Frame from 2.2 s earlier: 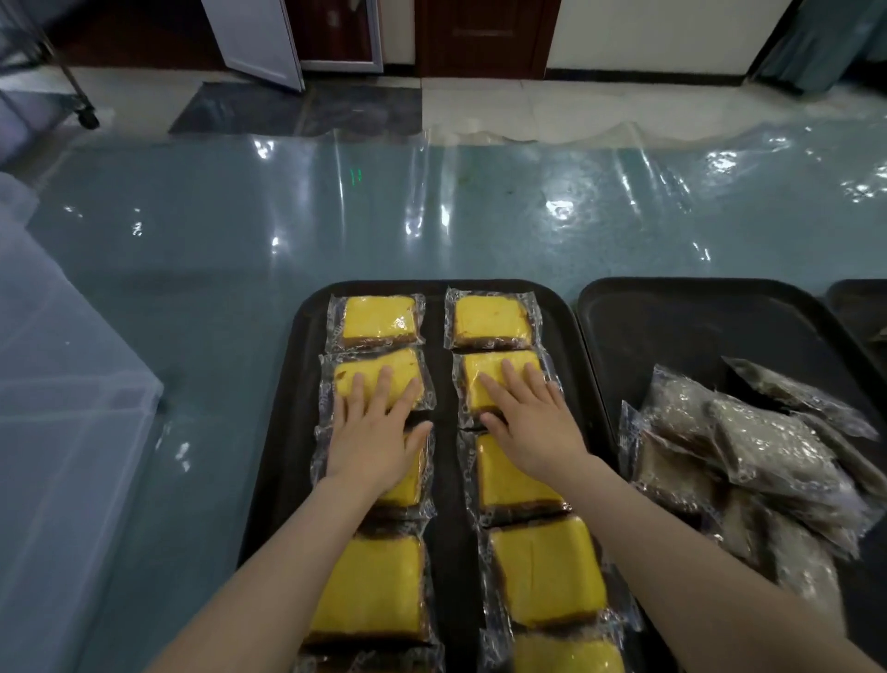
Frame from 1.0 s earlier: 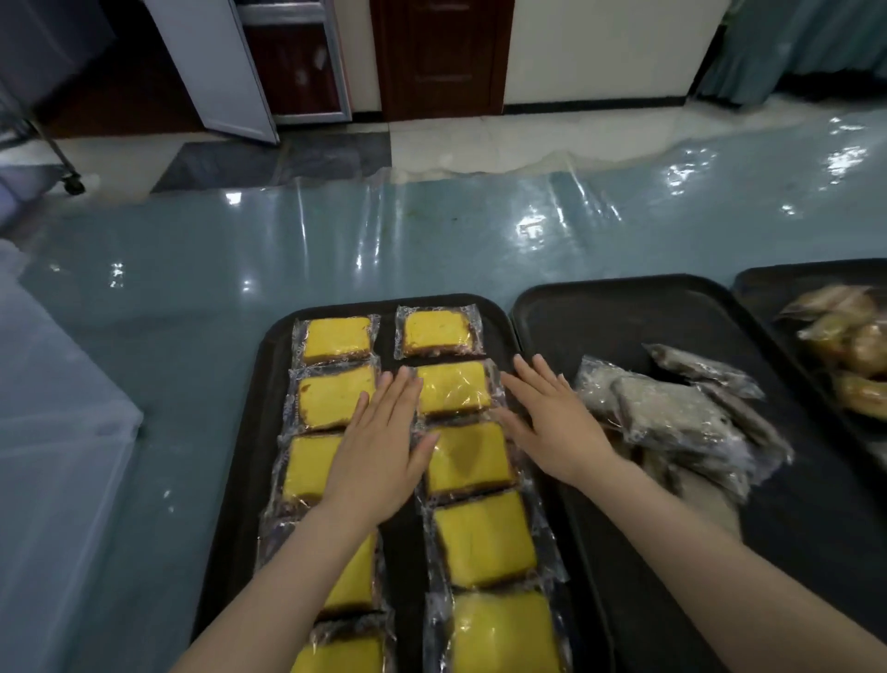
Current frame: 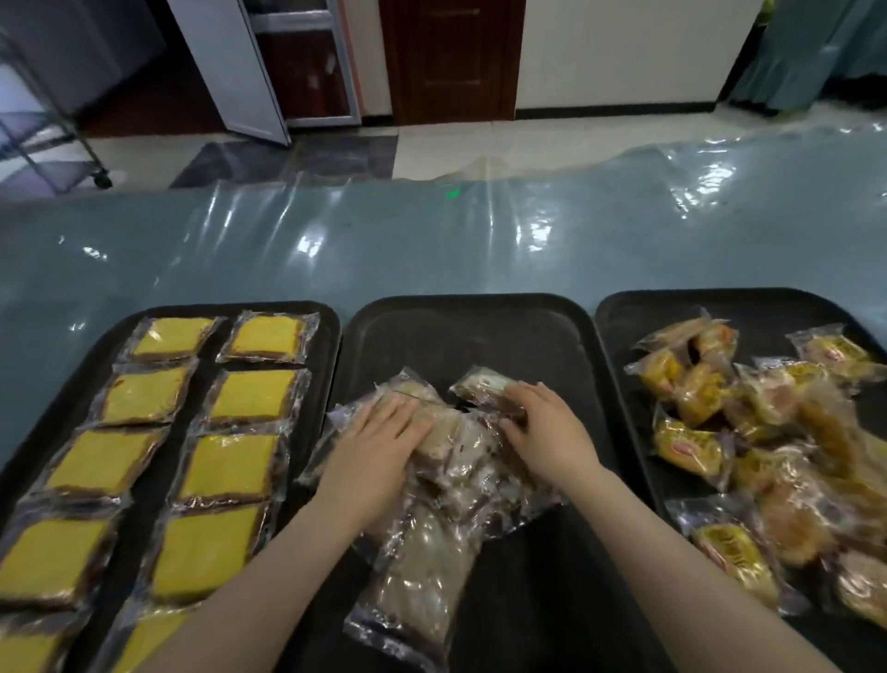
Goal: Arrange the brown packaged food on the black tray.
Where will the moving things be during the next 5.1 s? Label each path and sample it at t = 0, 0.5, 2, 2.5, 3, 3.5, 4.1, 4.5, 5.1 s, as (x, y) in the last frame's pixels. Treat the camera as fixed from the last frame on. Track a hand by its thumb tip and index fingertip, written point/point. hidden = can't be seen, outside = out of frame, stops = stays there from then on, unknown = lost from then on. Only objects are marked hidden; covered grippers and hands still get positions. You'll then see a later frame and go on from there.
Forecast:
brown packaged bread slice: (492, 391) (485, 338) (513, 323) stops
brown packaged bread slice: (409, 413) (423, 373) (429, 324) stops
brown packaged bread slice: hidden (531, 434) (531, 434) (516, 436) (518, 406) (514, 380) stops
brown packaged bread slice: hidden (444, 418) (444, 418) (426, 466) (429, 440) (417, 398) (425, 377) stops
brown packaged bread slice: hidden (475, 512) (475, 512) (475, 512) (475, 512) (475, 512) (475, 512) (473, 519) (534, 517)
brown packaged bread slice: hidden hidden hidden hidden hidden hidden hidden (381, 484) (409, 495)
left hand: (406, 450)/(436, 396) (400, 374)/(430, 345) (461, 421)/(450, 397) (410, 423)/(400, 427) (443, 447)/(428, 407) (451, 409)/(424, 367) (450, 391)/(427, 351) (389, 523)/(354, 462) (375, 512)/(402, 462)
right hand: (500, 419)/(503, 385) (509, 323)/(502, 315) (514, 358)/(521, 330) (527, 471)/(517, 423) (536, 374)/(515, 382) (504, 414)/(492, 373) (504, 406)/(496, 375) (479, 526)/(483, 457) (546, 509)/(557, 487)

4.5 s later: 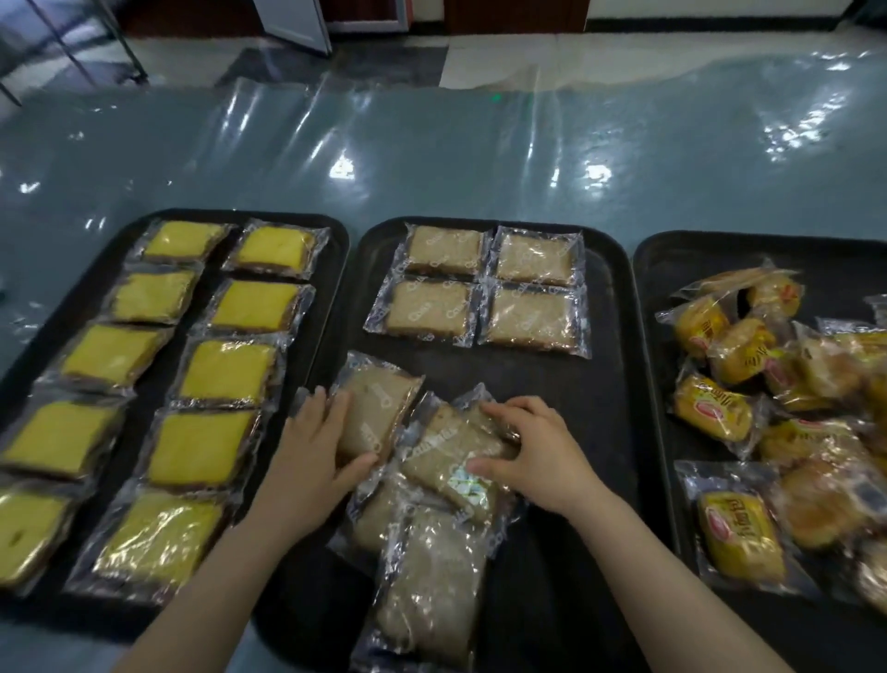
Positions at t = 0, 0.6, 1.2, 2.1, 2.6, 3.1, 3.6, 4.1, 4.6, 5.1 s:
brown packaged bread slice: (457, 455) (522, 462) (519, 383) stops
brown packaged bread slice: (371, 409) (399, 424) (404, 393) (397, 376) stops
brown packaged bread slice: (503, 471) (503, 471) (503, 471) (526, 509) (519, 455) (528, 468) stops
brown packaged bread slice: hidden hidden (311, 445) (328, 520) (323, 477) (376, 468) (362, 472) (329, 488) stops
brown packaged bread slice: (431, 583) (431, 583) (431, 583) (431, 583) (431, 583) (431, 583) (431, 583) (514, 596) (541, 583) (546, 591)
brown packaged bread slice: (381, 516) (381, 516) (381, 516) (381, 516) (381, 516) (381, 516) (381, 516) (406, 577) (349, 581) (380, 574)
left hand: (372, 448)/(343, 384) (360, 436)/(393, 389) (440, 430)/(427, 361) (367, 493)/(360, 449) (318, 455)/(315, 430) (366, 436)/(379, 403) (366, 494)/(358, 502) (363, 618)/(346, 631) (294, 515)/(311, 539) (286, 604)/(310, 628)
right hand: (462, 463)/(480, 395) (536, 455)/(551, 435) (521, 431)/(511, 400) (533, 528)/(556, 503) (514, 510)/(505, 474) (529, 543)/(504, 494) (516, 551)/(526, 562) (518, 625)/(551, 607) (533, 655)/(573, 622) (531, 653)/(527, 635)

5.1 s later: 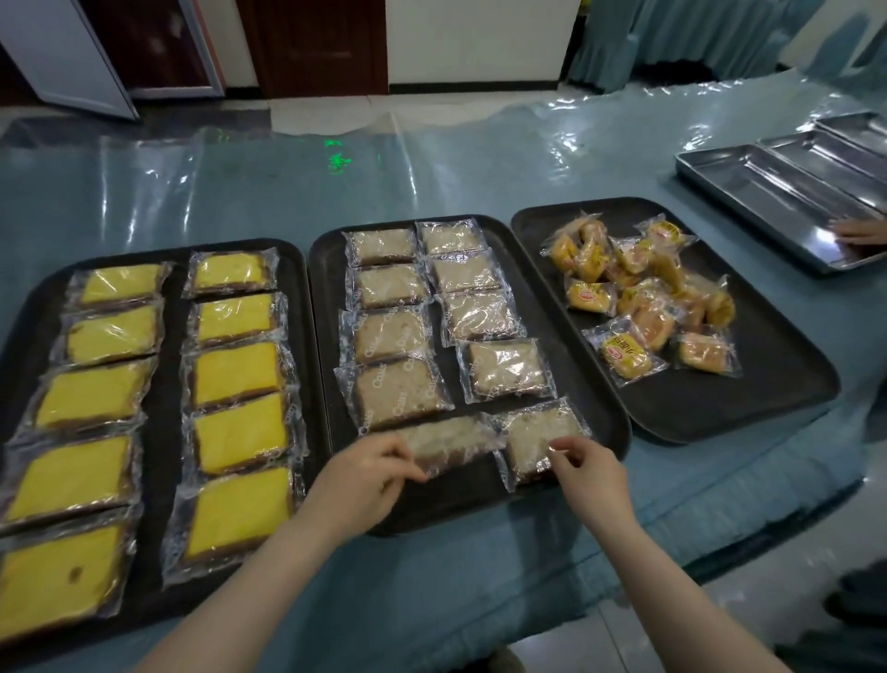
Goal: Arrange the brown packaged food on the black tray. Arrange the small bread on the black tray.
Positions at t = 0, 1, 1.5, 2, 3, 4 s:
brown packaged bread slice: (398, 391) (400, 381) (416, 391) stops
brown packaged bread slice: (446, 443) (435, 472) (435, 472) (435, 472) (435, 472) hidden
left hand: (397, 474)/(424, 475) (461, 422)/(421, 363) (463, 421)/(442, 371) (449, 372)/(420, 333) (432, 309)/(405, 284) (552, 125)/(519, 47)
right hand: (554, 449)/(547, 443) (494, 399)/(488, 357) (503, 405)/(495, 374) (484, 345)/(479, 318) (457, 300)/(452, 276) (702, 133)/(681, 131)

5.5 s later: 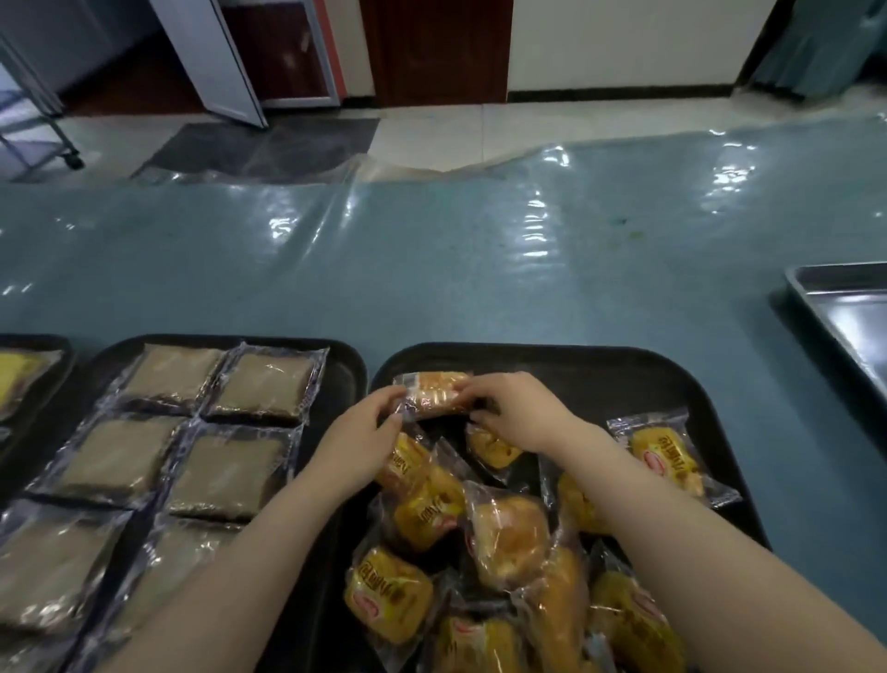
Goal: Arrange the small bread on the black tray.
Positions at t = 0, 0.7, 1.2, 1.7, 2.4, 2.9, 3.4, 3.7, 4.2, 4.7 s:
small bread in yellow wrapper: (432, 393) (445, 408) (436, 397) (428, 385) (442, 395) (444, 396) (436, 389) stops
small bread in yellow wrapper: (493, 444) (493, 444) (493, 444) (493, 444) (536, 430) (534, 418) (528, 394) (530, 391) (531, 398) (531, 398)
small bread in yellow wrapper: (665, 457) (665, 457) (665, 457) (665, 457) (665, 457) (665, 457) (665, 457) (665, 457) (663, 453) (631, 418)
left hand: (400, 413)/(408, 380) (416, 459)/(409, 389) (407, 377)/(411, 389) (416, 367)/(401, 344) (473, 415)/(465, 362) (472, 416)/(465, 364) (473, 410)/(451, 353) (493, 437)/(497, 383) (493, 438)/(495, 386) (500, 445)/(508, 392)
right hand: (474, 413)/(452, 398) (465, 421)/(469, 420) (449, 414)/(449, 345) (466, 388)/(473, 381) (537, 383)/(553, 394) (527, 426)/(508, 390) (502, 407)/(513, 353) (506, 436)/(502, 385) (648, 465)/(673, 445) (625, 440)/(620, 394)

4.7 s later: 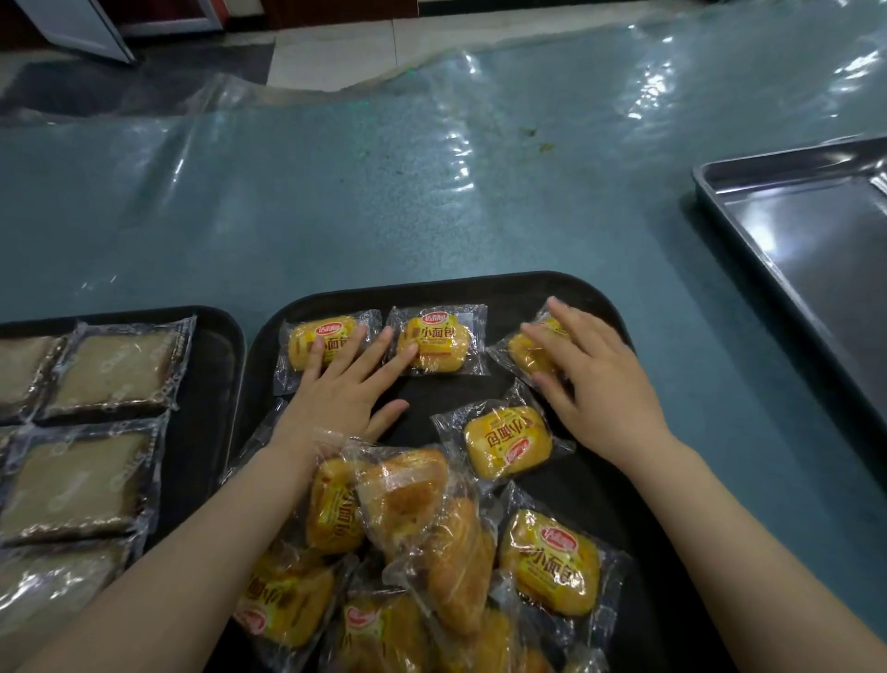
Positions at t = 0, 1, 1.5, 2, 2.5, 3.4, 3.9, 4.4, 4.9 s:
small bread in yellow wrapper: (541, 347) (530, 320) (537, 323) stops
small bread in yellow wrapper: (507, 440) (507, 440) (518, 439) (549, 446) (539, 410) (564, 429) stops
small bread in yellow wrapper: (459, 562) (459, 562) (459, 562) (459, 562) (459, 562) (583, 467) (589, 558) (596, 566) (605, 576)
left hand: (403, 398)/(408, 337) (411, 404)/(418, 346) (352, 410)/(380, 386) (334, 528)/(360, 453) (261, 460)/(285, 407) (391, 399)/(337, 329) (533, 588)/(537, 587) (493, 553)/(491, 535) (517, 574)/(526, 570)
right hand: (535, 372)/(529, 323) (504, 348)/(488, 304) (531, 467)/(530, 401) (548, 492)/(517, 438) (513, 436)/(524, 369) (608, 446)/(639, 469) (615, 541)/(644, 505) (652, 591)/(658, 604) (627, 577)/(680, 589)

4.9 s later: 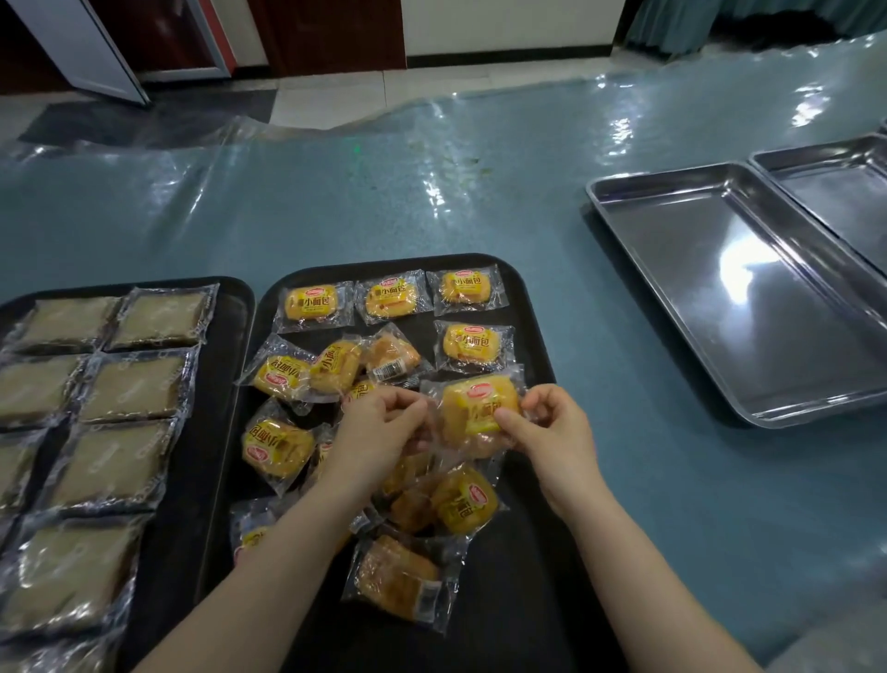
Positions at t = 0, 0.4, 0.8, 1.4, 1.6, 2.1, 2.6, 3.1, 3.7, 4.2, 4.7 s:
small bread in yellow wrapper: (478, 408) (546, 387) (486, 403) (478, 378) (481, 381) (477, 381) (486, 381) stops
small bread in yellow wrapper: (471, 434) (475, 436) (447, 467) (433, 465) (433, 465) (433, 465) (454, 466) (499, 447) stops
small bread in yellow wrapper: (464, 498) (464, 498) (464, 498) (464, 498) (464, 498) (464, 498) (464, 498) (464, 498) (521, 540) (520, 536) (534, 537)
left hand: (425, 407)/(431, 404) (482, 453)/(489, 405) (452, 491)/(451, 425) (439, 493)/(421, 420) (439, 494)/(422, 421) (439, 495)/(420, 421) (432, 497)/(415, 419) (367, 491)/(374, 428) (407, 565)/(393, 482) (407, 563)/(397, 485) (398, 555)/(397, 491)
right hand: (494, 412)/(521, 412) (556, 396)/(571, 387) (496, 403)/(513, 371) (455, 372)/(455, 328) (463, 379)/(457, 332) (453, 370)/(455, 322) (477, 480)/(468, 423) (520, 476)/(481, 421) (525, 560)/(500, 492) (508, 559)/(480, 507) (406, 582)/(439, 512)

